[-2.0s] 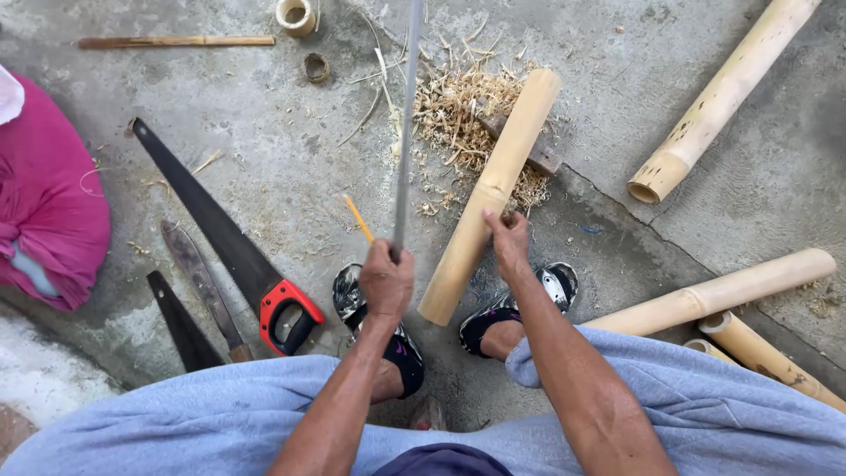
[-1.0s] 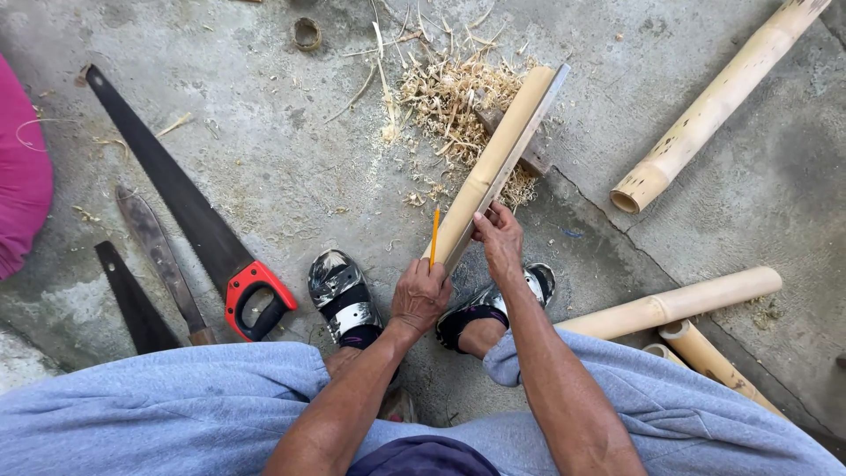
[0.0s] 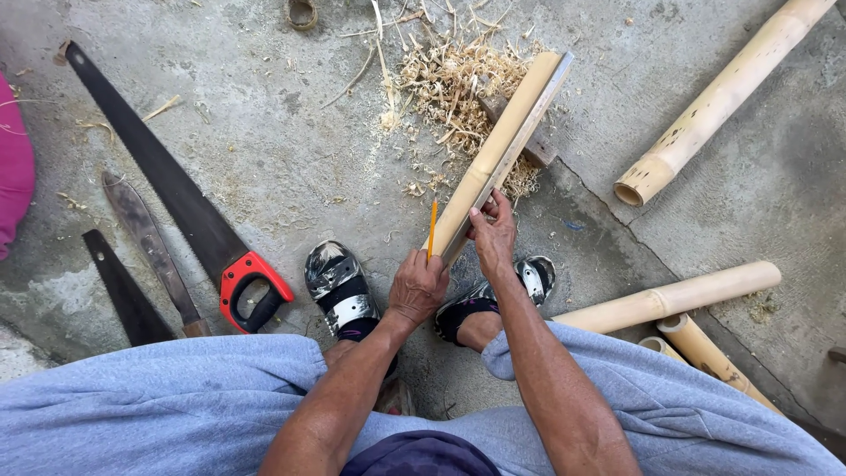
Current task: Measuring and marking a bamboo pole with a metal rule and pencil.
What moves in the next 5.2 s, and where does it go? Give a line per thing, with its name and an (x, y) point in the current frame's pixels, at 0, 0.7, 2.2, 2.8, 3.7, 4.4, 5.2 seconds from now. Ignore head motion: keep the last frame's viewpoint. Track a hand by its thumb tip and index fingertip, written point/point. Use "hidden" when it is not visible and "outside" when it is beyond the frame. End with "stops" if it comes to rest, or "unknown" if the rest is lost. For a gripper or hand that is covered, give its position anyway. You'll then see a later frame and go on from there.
long metal rule: (509, 159) (498, 172) (499, 175) (500, 175) (500, 175) (498, 174) (491, 183)
yellow-orange pencil: (432, 230) (407, 258) (410, 258) (411, 259) (412, 257) (410, 257) (389, 206)
left hand: (444, 268)/(436, 267) (427, 302)/(417, 295) (428, 301)/(421, 295) (429, 302)/(420, 295) (429, 301)/(421, 295) (428, 301)/(421, 294) (381, 243)/(373, 206)

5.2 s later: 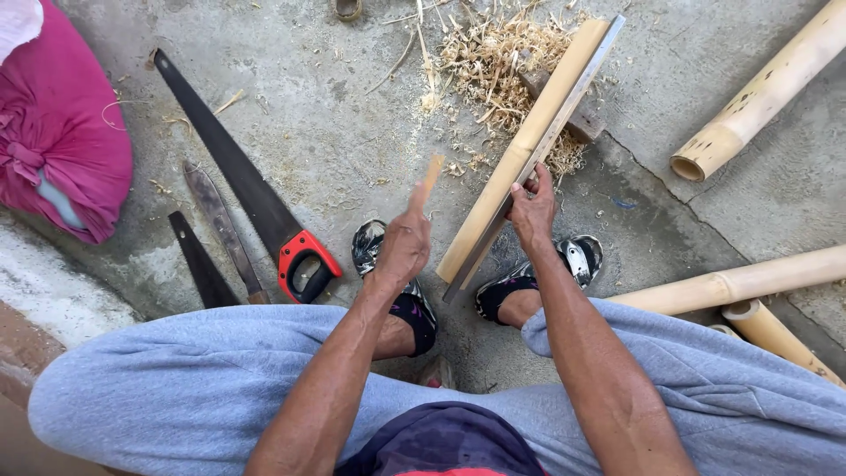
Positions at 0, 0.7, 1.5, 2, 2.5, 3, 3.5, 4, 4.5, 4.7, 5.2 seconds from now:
yellow-orange pencil: (430, 181) (458, 240) (448, 244) (449, 244) (450, 244) (449, 243) (493, 203) (497, 201) (447, 267) (459, 260) (532, 150)
left hand: (422, 218)/(414, 182) (475, 286)/(462, 272) (464, 283)/(455, 276) (463, 282)/(455, 276) (462, 283)/(455, 277) (463, 283)/(455, 276) (481, 223)/(480, 211) (484, 208)/(482, 211) (430, 295)/(429, 291) (446, 281)/(443, 276) (517, 175)/(514, 172)

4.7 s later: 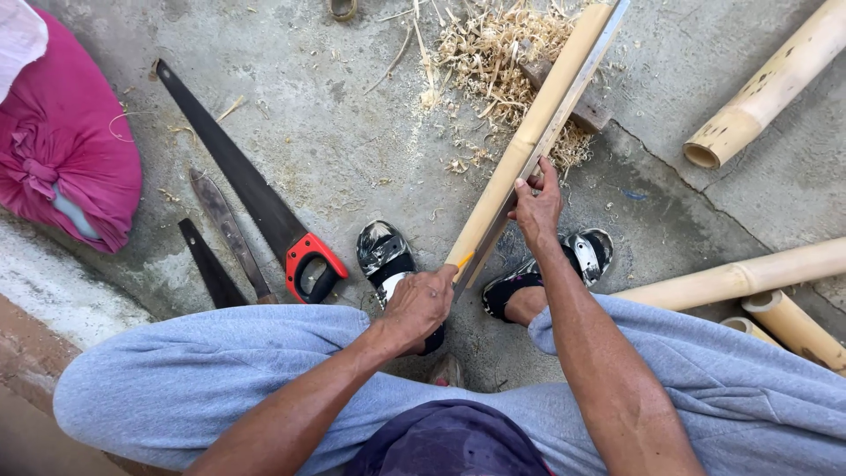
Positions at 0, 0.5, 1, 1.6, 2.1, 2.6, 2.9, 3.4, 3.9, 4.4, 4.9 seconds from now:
pale bamboo pole section: (526, 141) (534, 134) (532, 141) (539, 144) (532, 147) (530, 146) (542, 136) (533, 147) (543, 149) (540, 141) (533, 147)
long metal rule: (537, 151) (541, 147) (547, 144) (546, 149) (542, 153) (540, 151) (547, 148) (540, 159) (540, 92) (442, 104) (443, 96)
yellow-orange pencil: (463, 262) (533, 145) (607, 22) (526, 166) (522, 167) (518, 169) (560, 112) (568, 6) (457, 170) (392, 165) (394, 141)
left hand: (450, 283)/(447, 278) (519, 172)/(515, 169) (583, 46)/(586, 61) (507, 191)/(508, 190) (426, 319)/(434, 318) (503, 193)/(504, 189) (546, 137)/(541, 136) (550, 54)/(560, 44) (477, 198)/(470, 189) (421, 192)/(411, 180) (425, 178)/(413, 158)
right hand: (520, 183)/(543, 154) (522, 179)/(544, 155) (524, 183)/(546, 157) (524, 184)/(545, 157) (522, 188)/(543, 159) (521, 186)/(543, 159) (526, 181)/(544, 159) (520, 184)/(545, 155) (498, 166)/(515, 141) (503, 184)/(545, 177) (495, 171)/(539, 172)

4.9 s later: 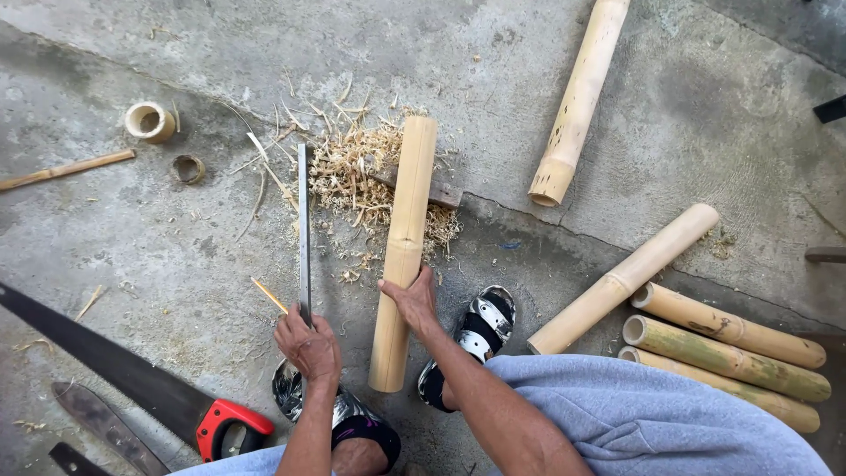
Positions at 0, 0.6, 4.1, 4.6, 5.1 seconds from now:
pale bamboo pole section: (403, 251) (407, 238) outside stops
long metal rule: (304, 238) (307, 241) (342, 338) stops
right hand: (379, 285)/(421, 266) (384, 273)/(398, 240) outside outside outside

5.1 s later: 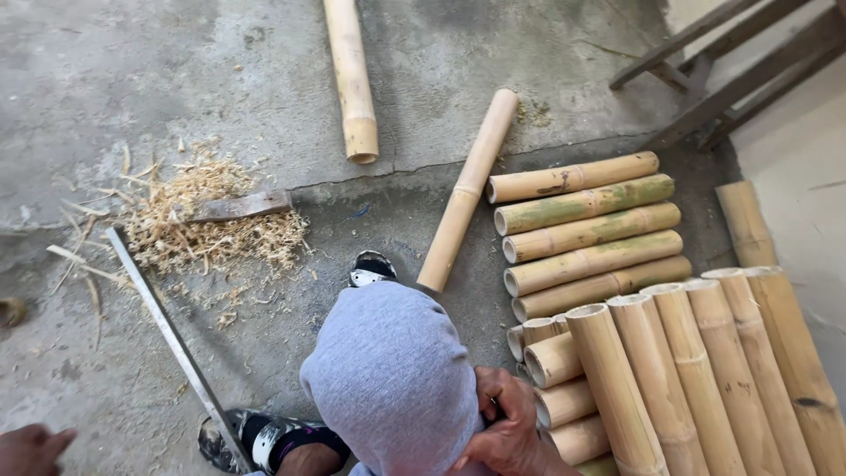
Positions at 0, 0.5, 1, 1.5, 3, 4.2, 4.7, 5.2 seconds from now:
pale bamboo pole section with a small dark knot: (468, 189) (459, 186) (445, 172) (442, 171) (239, 265) (189, 291) stops
long metal rule: (177, 346) (142, 317) (144, 309) (139, 318) outside (119, 300) stops
yellow-orange pencil: hidden (155, 414) (166, 414) (162, 416) (161, 409) (198, 356) (200, 353) (199, 362)
left hand: (87, 460)/(95, 427) (220, 399)/(200, 409) (223, 403)/(212, 408) (224, 406)/(210, 410) (217, 389)/(213, 399) (246, 365)/(232, 371) (246, 365)/(230, 368) (254, 376)/(232, 375)
right hand: (455, 474)/(482, 402) (418, 251)/(454, 247) (399, 239)/(436, 239) (407, 231)/(423, 231) (230, 284)/(268, 263) (235, 303)/(238, 278) stops

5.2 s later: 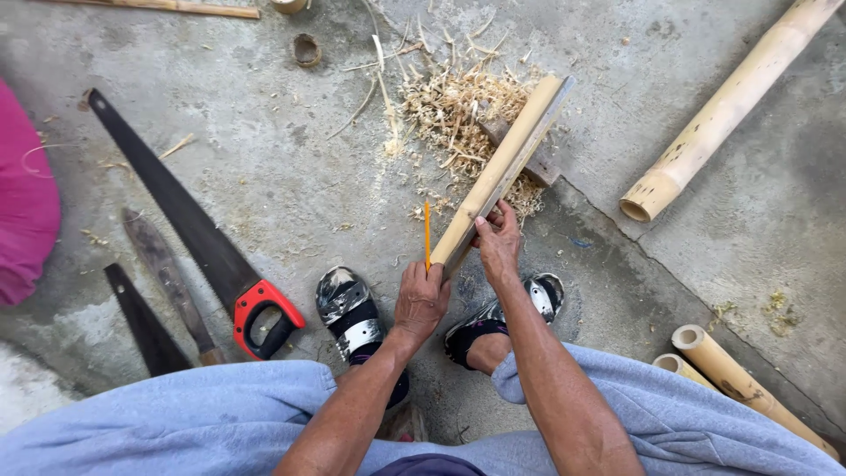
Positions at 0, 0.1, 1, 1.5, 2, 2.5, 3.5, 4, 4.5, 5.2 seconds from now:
pale bamboo pole section with a small dark knot: (485, 189) (483, 195) (476, 201) (479, 202) (478, 201) (482, 204) (481, 202) (479, 207) (479, 204) (486, 201)
long metal rule: (505, 177) (502, 186) (494, 196) (496, 196) (493, 197) (495, 203) (494, 200) (488, 214) (490, 209) (495, 208)
yellow-orange pencil: (427, 234) (420, 246) (397, 271) (399, 272) (400, 269) (404, 264) (404, 262) (384, 241) (394, 221) (465, 234)
left hand: (447, 287)/(440, 271) (442, 297)/(434, 281) (423, 318)/(413, 313) (423, 319)/(414, 315) (423, 320)/(414, 315) (428, 313)/(418, 305) (429, 314)/(420, 305) (404, 273)/(399, 260) (393, 251)/(390, 232) (455, 245)/(450, 250)

